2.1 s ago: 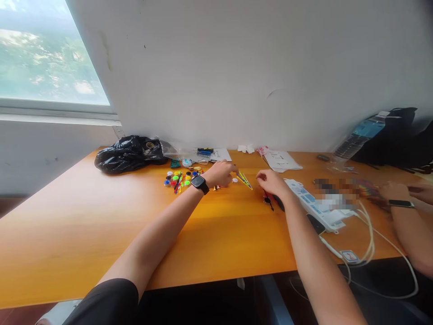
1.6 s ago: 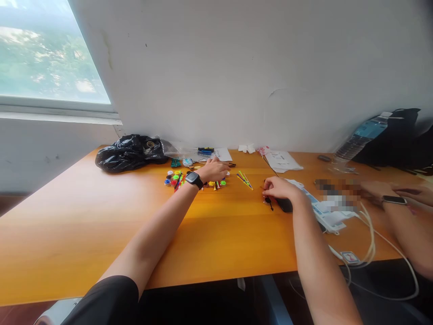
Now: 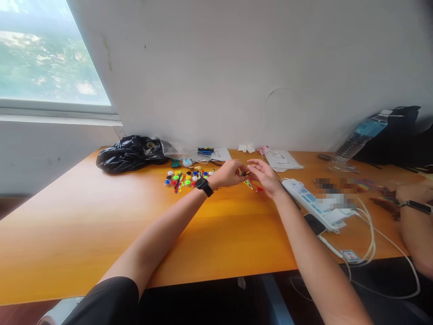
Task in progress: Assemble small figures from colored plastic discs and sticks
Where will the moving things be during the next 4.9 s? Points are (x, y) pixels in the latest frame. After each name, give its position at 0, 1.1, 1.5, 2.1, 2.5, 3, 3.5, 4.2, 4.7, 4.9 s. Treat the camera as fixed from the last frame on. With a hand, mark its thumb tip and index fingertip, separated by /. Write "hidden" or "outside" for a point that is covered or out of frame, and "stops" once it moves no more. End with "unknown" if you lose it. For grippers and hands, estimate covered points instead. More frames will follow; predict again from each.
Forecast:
black plastic stick: (246, 173) (247, 167) (241, 182) stops
black plastic disc: (242, 172) (238, 179) (232, 181) (228, 177) (227, 176) hidden hidden hidden hidden hidden
red plastic disc: (259, 190) hidden hidden hidden (262, 184) (247, 166) (238, 168) (237, 172) stops
red plastic stick: (257, 188) hidden hidden hidden (260, 183) (246, 165) (244, 169) (242, 174) (242, 175) (250, 167)
left hand: (246, 178)/(246, 176) (239, 184)/(239, 181) (231, 184)/(235, 184) (229, 181)/(232, 176) (228, 179)/(229, 175) (244, 173)/(245, 166) (245, 172)/(246, 168) (240, 181)/(238, 177) (239, 180)/(242, 178) (238, 179)/(238, 178)
right hand: (246, 167)/(247, 164) (251, 171)/(245, 168) (247, 176)/(246, 176) (256, 183)/(255, 184) (262, 190)/(257, 184) (244, 169)/(245, 165) (243, 168)/(243, 166) (239, 175)/(238, 175) (237, 175)/(238, 175) (245, 170)/(244, 169)

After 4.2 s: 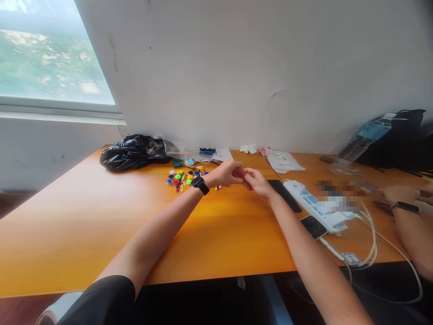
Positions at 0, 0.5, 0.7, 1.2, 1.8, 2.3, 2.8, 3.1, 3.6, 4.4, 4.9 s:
red plastic disc: (239, 172) (238, 173) (235, 172) (233, 177) (230, 182) (231, 183) (231, 183) (231, 183) hidden hidden hidden
red plastic stick: (244, 174) (244, 176) (252, 168) (247, 174) (241, 181) (238, 182) (233, 187) (233, 188) hidden hidden hidden
left hand: (241, 182)/(240, 177) (241, 181)/(244, 179) (240, 180)/(239, 179) (233, 187)/(233, 185) (231, 178)/(231, 177) (222, 164)/(222, 164) (214, 133)/(213, 132) (188, 135)/(187, 138) (183, 186)/(183, 171) (186, 187)/(187, 173) (189, 191)/(192, 176)
right hand: (240, 176)/(240, 176) (239, 175)/(239, 176) (247, 171)/(245, 170) (242, 177)/(244, 179) (240, 183)/(238, 176) (237, 180)/(235, 179) (231, 178)/(231, 178) (233, 175)/(232, 176) (217, 185)/(219, 170) (220, 181)/(218, 170) (220, 181)/(218, 171)

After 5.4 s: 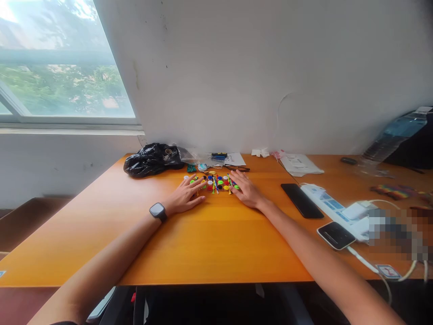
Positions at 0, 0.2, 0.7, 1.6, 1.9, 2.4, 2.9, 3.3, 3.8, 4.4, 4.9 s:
left hand: (205, 198)/(208, 182) (207, 199)/(210, 183) (210, 203)/(214, 184) (207, 197)/(208, 179) (203, 191)/(200, 176) (204, 192)/(202, 179) (195, 187)/(188, 174) (196, 188)/(192, 175) (195, 188)/(196, 179) stops
right hand: (230, 187)/(226, 176) (222, 194)/(217, 182) (220, 197)/(216, 183) (232, 183)/(229, 175) (236, 181)/(235, 175) (234, 184)/(234, 174) (239, 181)/(240, 174) (238, 183)/(239, 176) stops

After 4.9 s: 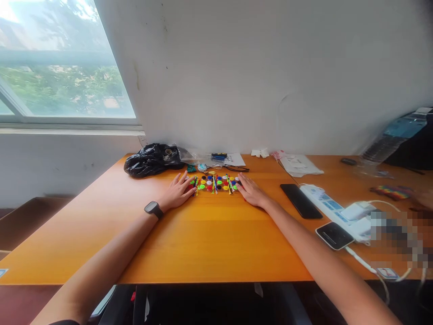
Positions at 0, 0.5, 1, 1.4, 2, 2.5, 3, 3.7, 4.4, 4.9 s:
red plastic stick: hidden (193, 191) (193, 191) (193, 191) (193, 189) (193, 190) (193, 190) (188, 188) (185, 185) hidden
left hand: (196, 189)/(196, 177) (184, 177)/(182, 170) (193, 185)/(191, 179) (191, 185)/(190, 185) (195, 192)/(189, 193) (194, 192)/(190, 194) (194, 192)/(192, 193) (193, 186)/(189, 188) (189, 182)/(191, 181) (188, 181)/(192, 179)

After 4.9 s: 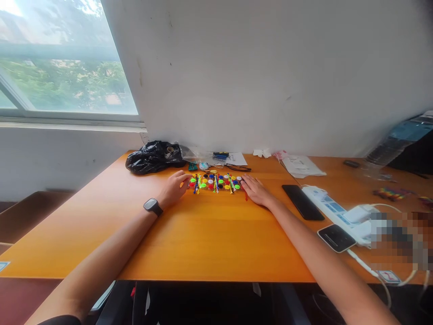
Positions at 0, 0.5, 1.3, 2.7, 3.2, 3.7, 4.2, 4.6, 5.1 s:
red plastic disc: (183, 184) (187, 181) (190, 183) (197, 193) (213, 203) stops
red plastic stick: hidden hidden (190, 186) (195, 194) (216, 204) stops
left hand: (189, 178)/(193, 177) (191, 184)/(191, 187) (194, 185)/(193, 186) (204, 192)/(205, 193) (214, 207)/(215, 203) (216, 211)/(217, 207) (214, 205)/(215, 205) (215, 203)/(216, 202) (216, 204)/(214, 205)
right hand: (241, 182)/(240, 177) (241, 182)/(240, 177) (241, 182)/(240, 177) (243, 180)/(241, 175) (217, 206)/(218, 207) (218, 202)/(218, 205) (219, 202)/(217, 205) (220, 201)/(219, 204) (221, 203)/(221, 208)

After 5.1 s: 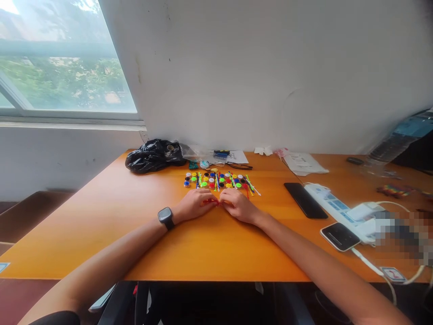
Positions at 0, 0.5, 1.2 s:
left hand: (217, 203)/(216, 204) (217, 203)/(215, 206) (214, 194)/(216, 194)
right hand: (222, 202)/(222, 208) (222, 204)/(221, 208) (221, 196)/(220, 192)

